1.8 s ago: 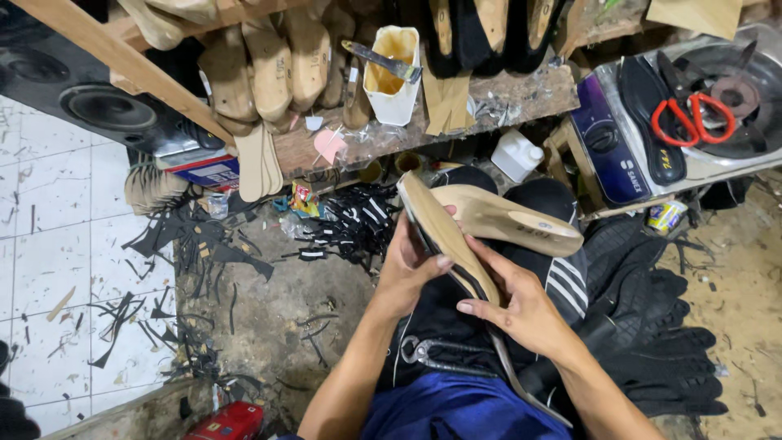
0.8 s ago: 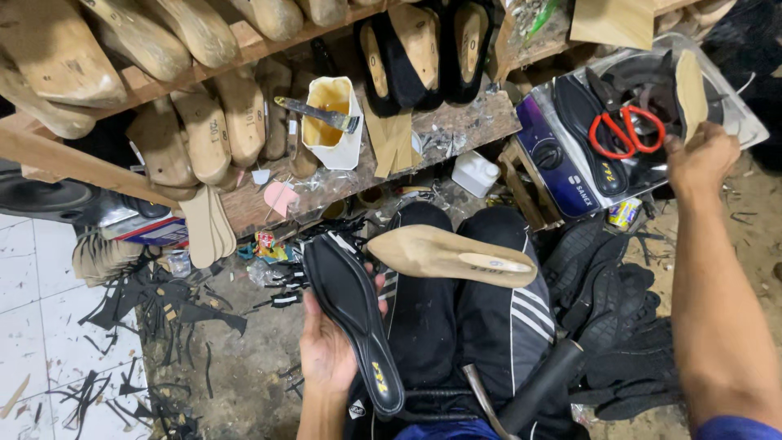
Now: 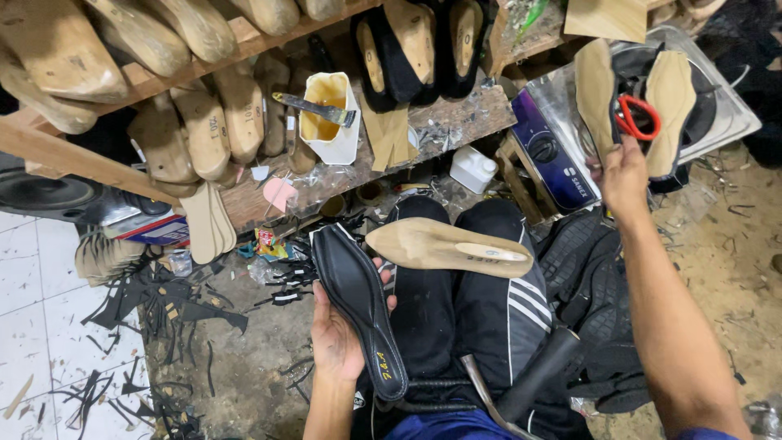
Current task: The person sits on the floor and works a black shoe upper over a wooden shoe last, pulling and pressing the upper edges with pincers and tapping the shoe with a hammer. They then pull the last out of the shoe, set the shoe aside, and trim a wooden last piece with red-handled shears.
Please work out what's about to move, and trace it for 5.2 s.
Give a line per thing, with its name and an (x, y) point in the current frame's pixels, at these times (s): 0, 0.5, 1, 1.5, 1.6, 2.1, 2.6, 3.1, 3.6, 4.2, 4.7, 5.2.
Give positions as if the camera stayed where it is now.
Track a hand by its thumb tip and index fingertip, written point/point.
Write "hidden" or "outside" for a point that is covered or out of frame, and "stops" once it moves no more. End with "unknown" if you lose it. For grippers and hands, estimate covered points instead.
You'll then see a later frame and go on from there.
wooden shoe last: (448, 248) (448, 248) (448, 248) (448, 248) (448, 248) (459, 258) (445, 274) (400, 245) (405, 244) (458, 246) (462, 245) (457, 249)
black and tan insole with white toe edge: (359, 308) (361, 298) (348, 281) (341, 285) (341, 283) (389, 262) (387, 205) hidden hidden (461, 238) stops
black and tan insole: (596, 100) (652, 85) hidden hidden hidden hidden hidden hidden hidden hidden hidden hidden
left hand: (313, 283)/(360, 258) (317, 275)/(365, 252) (304, 267)/(344, 241) (293, 265)/(336, 238) (293, 264)/(335, 237) (348, 253)/(373, 216) (382, 247)/(413, 208) (359, 196)/(415, 185) (355, 192)/(411, 180) (494, 271)/(515, 227) (426, 243)/(400, 202) (418, 264)/(404, 227)
right hand: (612, 146)/(609, 133) (674, 128)/(647, 122) outside (578, 30)/(587, 5) (525, 164)/(518, 129) (477, 295)/(477, 260) (470, 318)/(475, 287) (468, 318)/(458, 263) (451, 305)/(455, 262) (521, 271)/(526, 249) (472, 266)/(469, 238) (465, 268)/(460, 241)

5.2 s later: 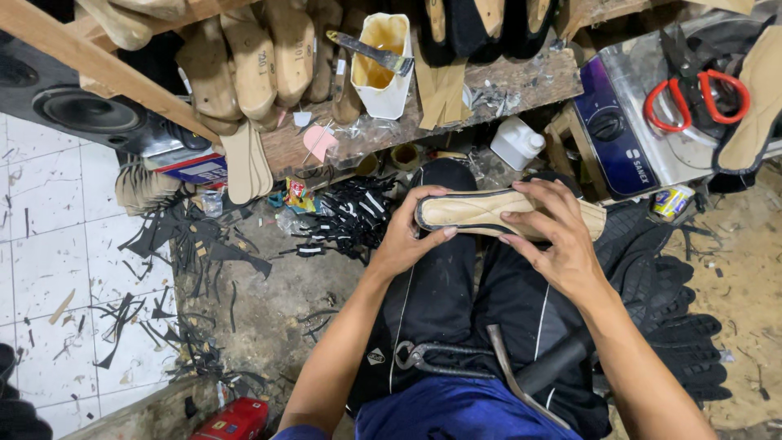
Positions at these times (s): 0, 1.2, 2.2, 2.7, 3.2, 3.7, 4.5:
wooden shoe last: (503, 220) (481, 231) (517, 221) (511, 222) (513, 226) (513, 226) (548, 208)
black and tan insole with white toe edge: (503, 213) (483, 222) (517, 212) (512, 214) (514, 218) (514, 220) (557, 201)
left hand: (453, 233)/(444, 193) (414, 239)/(404, 201) (461, 233)/(453, 196) (458, 231)/(448, 196) (458, 238)/(448, 203) (457, 239)/(446, 203) (463, 226)/(453, 189)
right hand: (504, 243)/(505, 214) (571, 246)/(588, 234) (606, 221)/(610, 221) (606, 220)/(606, 215) (545, 97)/(542, 90) (514, 69)/(519, 70) (464, 211)/(460, 198)

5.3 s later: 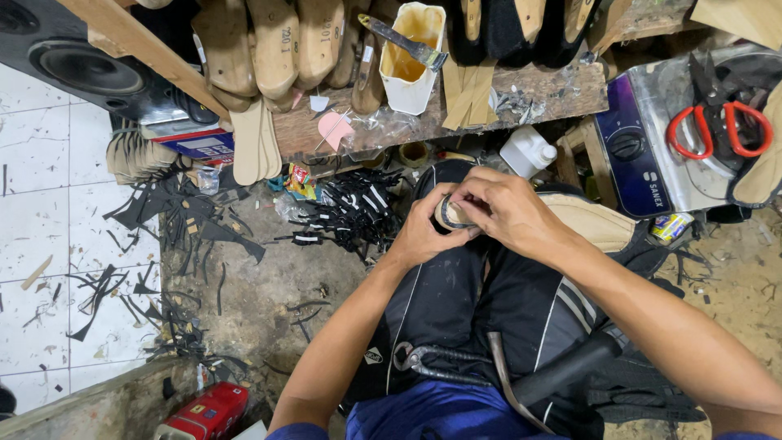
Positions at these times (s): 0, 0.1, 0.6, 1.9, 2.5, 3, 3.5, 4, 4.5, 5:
wooden shoe last: (568, 226) (568, 226) (557, 224) (546, 227) (544, 226) (523, 231) (541, 226) (531, 283) (531, 277) (459, 242)
black and tan insole with white toe edge: (574, 220) (574, 220) (558, 216) (547, 218) (543, 216) (526, 220) (555, 207) (540, 182) (544, 180) (495, 200)
black-handled cobbler's hammer: (544, 376) (544, 376) (544, 376) (487, 232) (492, 238) (537, 294) outside stops
left hand: (474, 232)/(467, 195) (472, 233)/(465, 196) (468, 229)/(460, 189) (470, 230)/(469, 196) (469, 229)/(467, 195) (463, 233)/(460, 192) (549, 256)/(603, 198) (490, 200)/(580, 217) (520, 235)/(532, 208) (449, 156)/(457, 153)
right hand: (461, 210)/(458, 197) (465, 212)/(457, 199) (472, 229)/(463, 204) (485, 256)/(502, 231) (482, 254)/(500, 235) (529, 323)/(536, 299) (588, 319)/(604, 295) (501, 357)/(565, 328) (500, 353)/(556, 311) (670, 150)/(687, 132)

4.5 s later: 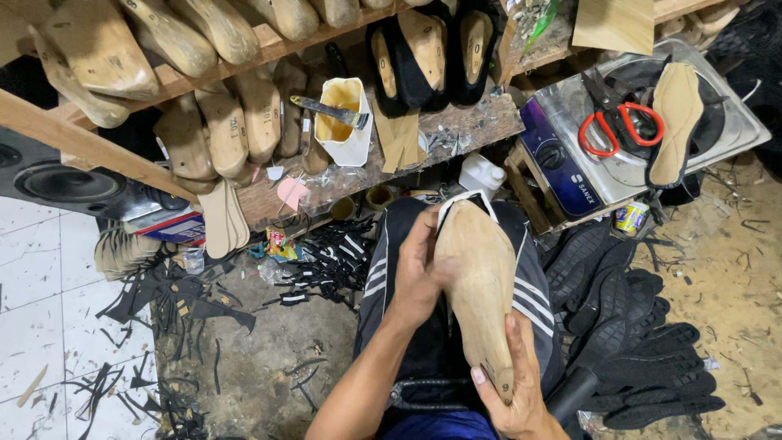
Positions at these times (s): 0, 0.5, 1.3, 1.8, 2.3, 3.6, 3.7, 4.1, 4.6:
wooden shoe last: (479, 287) (415, 269) (431, 293) (438, 330) (440, 344) (446, 291) (485, 300) (485, 289) (337, 238)
black and tan insole with white toe edge: (469, 199) (439, 225) (427, 200) (449, 240) (455, 260) (383, 215) (412, 238) (432, 240) (461, 243)
red-handled shears: (613, 119) (613, 116) (569, 242) (502, 318) (504, 323) (585, 340) (635, 326) (583, 267) (489, 317)
left hand: (450, 251)/(463, 226) (389, 194)/(398, 191) (419, 231)/(426, 217) (436, 273)/(442, 252) (447, 294)/(450, 271) (373, 249)/(365, 229) (402, 284)/(388, 250) (488, 374)/(486, 319) (438, 274)/(407, 243)
right hand: (477, 368)/(510, 315) (587, 151)/(595, 134) (537, 253)/(548, 259) (490, 317)/(509, 304) (495, 320)/(509, 310) (541, 342)/(548, 331) (607, 315)/(599, 310) (532, 295)/(541, 278) (465, 326)/(463, 274)

